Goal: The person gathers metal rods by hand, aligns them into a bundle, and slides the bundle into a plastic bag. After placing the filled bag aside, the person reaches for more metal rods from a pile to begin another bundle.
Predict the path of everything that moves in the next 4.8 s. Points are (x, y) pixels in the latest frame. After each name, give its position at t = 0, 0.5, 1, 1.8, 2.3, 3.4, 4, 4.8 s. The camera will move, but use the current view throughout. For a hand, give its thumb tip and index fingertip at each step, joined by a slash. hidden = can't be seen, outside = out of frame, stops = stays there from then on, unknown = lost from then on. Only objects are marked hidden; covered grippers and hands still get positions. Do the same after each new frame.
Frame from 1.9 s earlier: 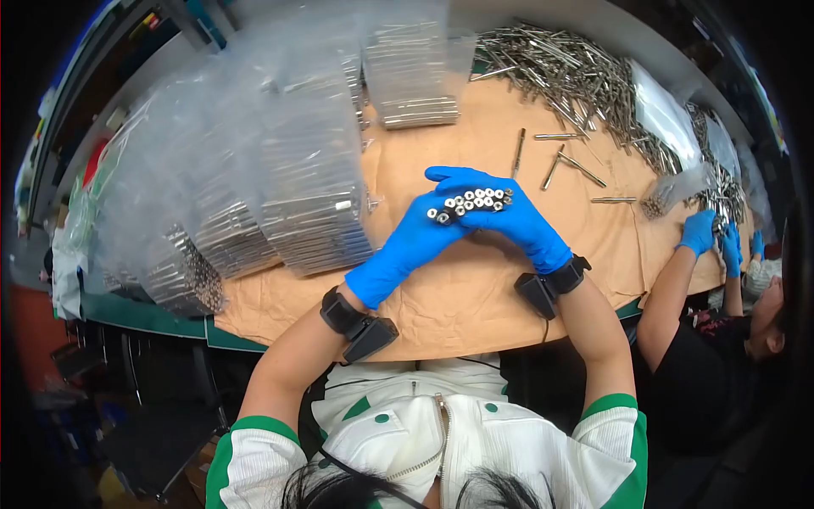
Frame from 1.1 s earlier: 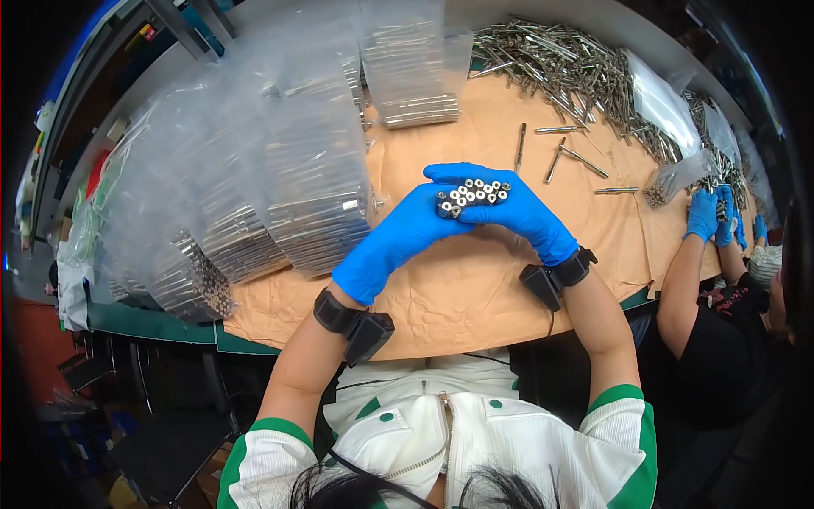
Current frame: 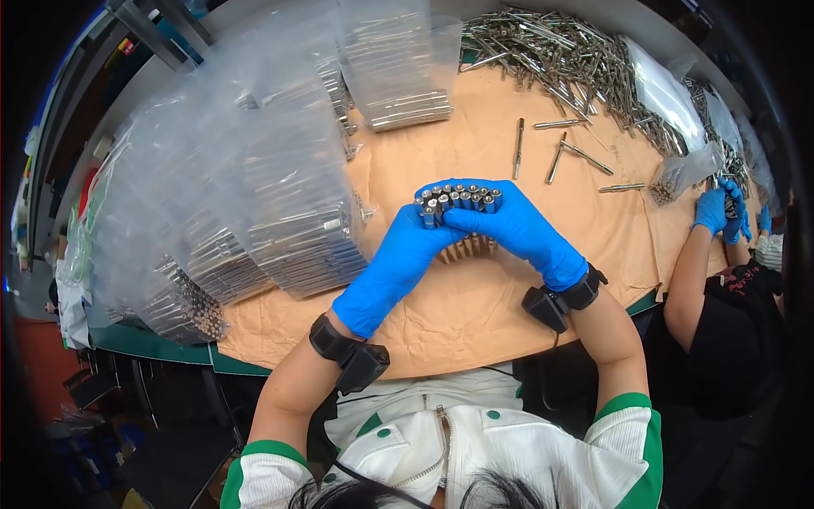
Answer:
bundle of metal rods: (460, 216) (461, 218) (461, 218) (463, 214) (459, 222) (465, 236) (442, 224) (454, 211)
left hand: (463, 222)/(469, 204) (464, 224)/(467, 201) (463, 227)/(469, 209) (467, 231)/(471, 210) (460, 232)/(466, 214) (486, 244)/(489, 228) (454, 219)/(467, 208) (439, 193)/(489, 228)

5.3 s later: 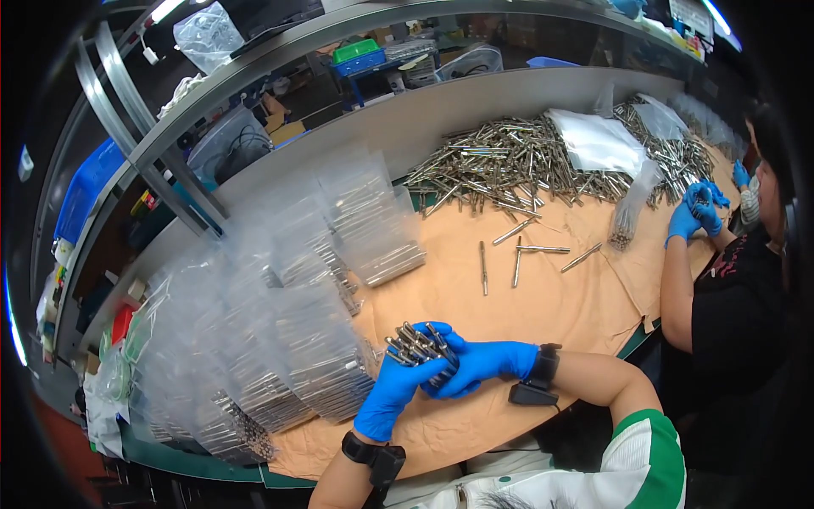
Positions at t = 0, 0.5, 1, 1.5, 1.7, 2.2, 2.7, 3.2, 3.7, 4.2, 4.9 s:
bundle of metal rods: (424, 352) (421, 352) (429, 339) (440, 351) (435, 351) (456, 357) (452, 340) (433, 349) (425, 350) (428, 349) (438, 347)
left hand: (447, 359)/(442, 324) (449, 358)/(438, 341) (449, 345)/(442, 325) (463, 363)/(456, 338) (462, 360)/(455, 335) (467, 374)/(467, 345) (469, 361)/(467, 341) (437, 339)/(446, 332) (434, 338)/(439, 330) (433, 338)/(437, 332) (445, 343)/(445, 331)
right hand: (438, 389)/(431, 382) (432, 382)/(428, 349) (461, 364)/(426, 312) (443, 342)/(407, 325) (441, 347)/(407, 324) (444, 382)/(421, 364) (439, 367)/(416, 349) (436, 352)/(417, 328) (443, 325)/(426, 322) (442, 325)/(423, 321) (437, 335)/(422, 330)

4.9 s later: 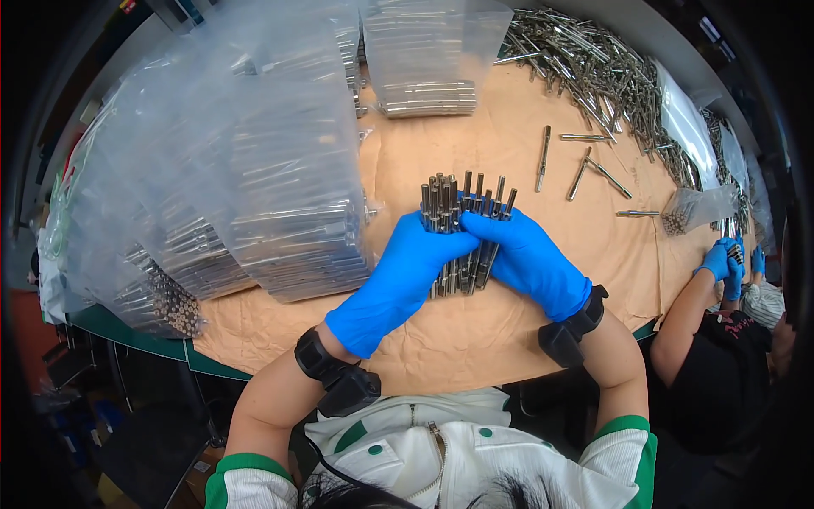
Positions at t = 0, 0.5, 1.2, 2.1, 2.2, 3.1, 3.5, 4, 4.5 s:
bundle of metal rods: (460, 234) (461, 232) (430, 223) (451, 224) (452, 223) (455, 225) (453, 224) (457, 224) (466, 219)
left hand: (473, 233)/(475, 215) (467, 234)/(470, 215) (456, 211)/(455, 199) (454, 215)/(464, 198) (457, 216)/(465, 197) (455, 218)/(460, 204) (456, 214)/(463, 202) (458, 214)/(465, 204) (445, 192)/(470, 190)
right hand: (469, 219)/(442, 201) (470, 217)/(447, 199) (494, 173)/(485, 165) (499, 197)/(475, 189) (492, 198)/(469, 189) (477, 213)/(461, 204) (464, 222)/(454, 207) (466, 221)/(457, 200) (484, 208)/(470, 197)

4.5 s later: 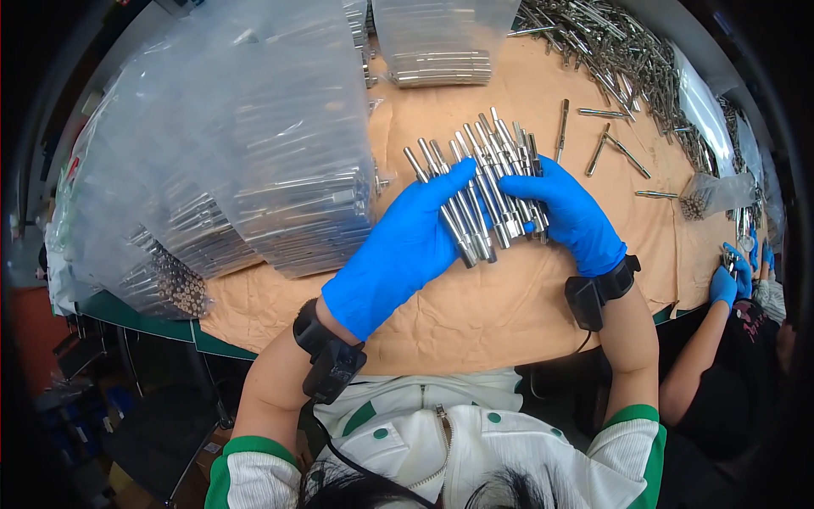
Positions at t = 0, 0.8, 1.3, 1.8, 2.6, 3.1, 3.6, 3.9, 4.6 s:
bundle of metal rods: (482, 190) (484, 186) (520, 184) (495, 167) (466, 168) (468, 176) (497, 183) (487, 178) (554, 31)
left hand: (460, 160)/(486, 160) (481, 190)/(490, 171) (489, 203)/(488, 157) (471, 181)/(464, 138) (470, 183)/(462, 148) (476, 180)/(467, 148) (486, 193)/(480, 157) (490, 198)/(483, 163) (618, 94)/(598, 50)
right hand: (502, 178)/(486, 167) (489, 186)/(486, 165) (494, 180)/(495, 151) (477, 179)/(471, 167) (478, 172)/(461, 146) (509, 146)/(494, 144) (487, 205)/(475, 150) (478, 205)/(466, 151) (499, 23)/(483, 1)

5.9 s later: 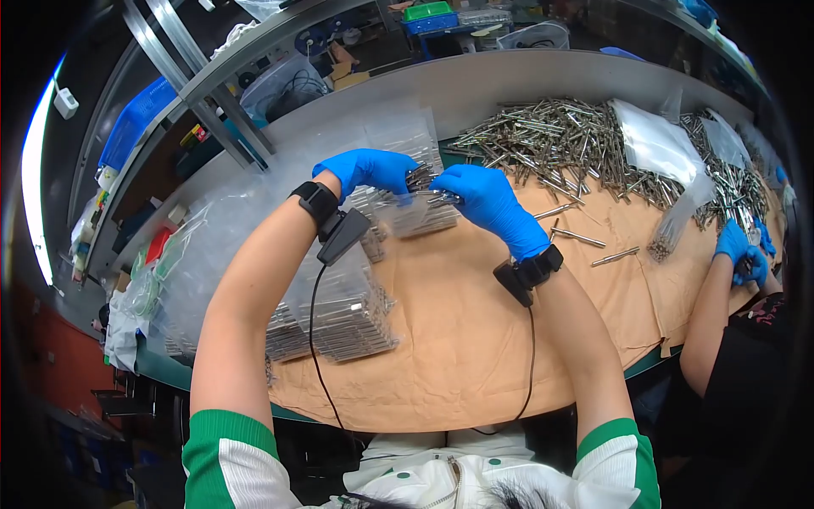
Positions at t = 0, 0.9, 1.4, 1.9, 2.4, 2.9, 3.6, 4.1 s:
bundle of metal rods: (427, 186) (436, 195) (417, 122) (415, 181) (413, 227) (425, 234) (414, 215) (414, 215)
clear plastic bag: (424, 209) (419, 208) (420, 201) (419, 205) (416, 206) (423, 216) (412, 195) (412, 195)
left hand: (410, 202)/(419, 192) (416, 184)/(423, 180) (389, 196)/(392, 196) (384, 195)/(385, 201) (376, 191)/(379, 192) (384, 208)/(388, 206) (384, 174)/(385, 161) (512, 296)/(505, 264)
right hand: (448, 190)/(437, 184) (447, 187)/(434, 177) (405, 142)/(415, 148) (422, 188)/(430, 180) (439, 180)/(437, 166) (467, 187)/(470, 181) (499, 152)/(495, 141) (616, 246)/(604, 230)

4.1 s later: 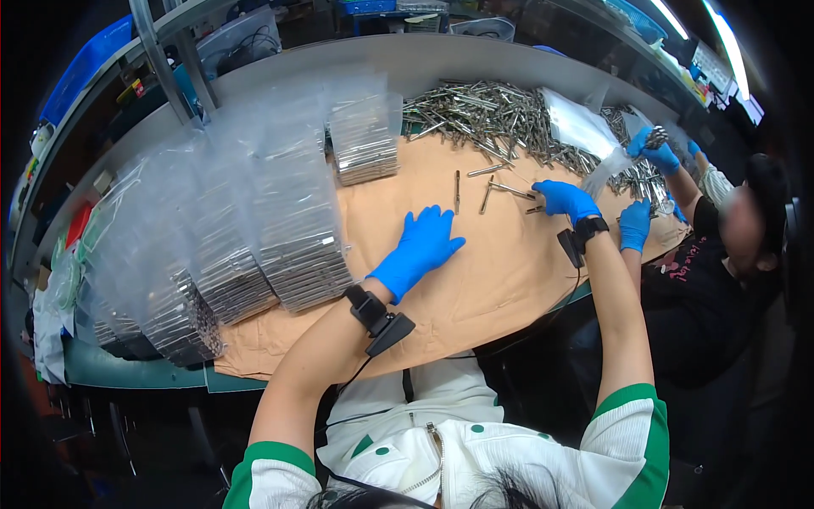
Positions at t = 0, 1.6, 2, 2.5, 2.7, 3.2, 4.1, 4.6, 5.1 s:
few loose metal rods: (496, 190) (447, 183) (444, 180) (437, 179) (429, 181) (433, 176) hidden hidden hidden
handful of metal rods: hidden (482, 136) (490, 148) (482, 178) (467, 195) (463, 201) (462, 193) (461, 215) (454, 219)
left hand: (460, 239)/(451, 212) (465, 223)/(449, 189) (451, 213)/(451, 190) (435, 206)/(430, 187) (426, 212)/(420, 192) (438, 212)/(427, 173) (448, 200)/(443, 191) (449, 231)/(446, 219) (440, 239)/(437, 230)
right hand: (542, 204)/(531, 191) (471, 138)/(477, 124) (477, 149)/(477, 132) (475, 191)/(461, 182) (469, 209)/(452, 200) (477, 218)/(465, 177) (456, 207)/(446, 181) (472, 231)/(458, 204) (367, 142)/(360, 135)

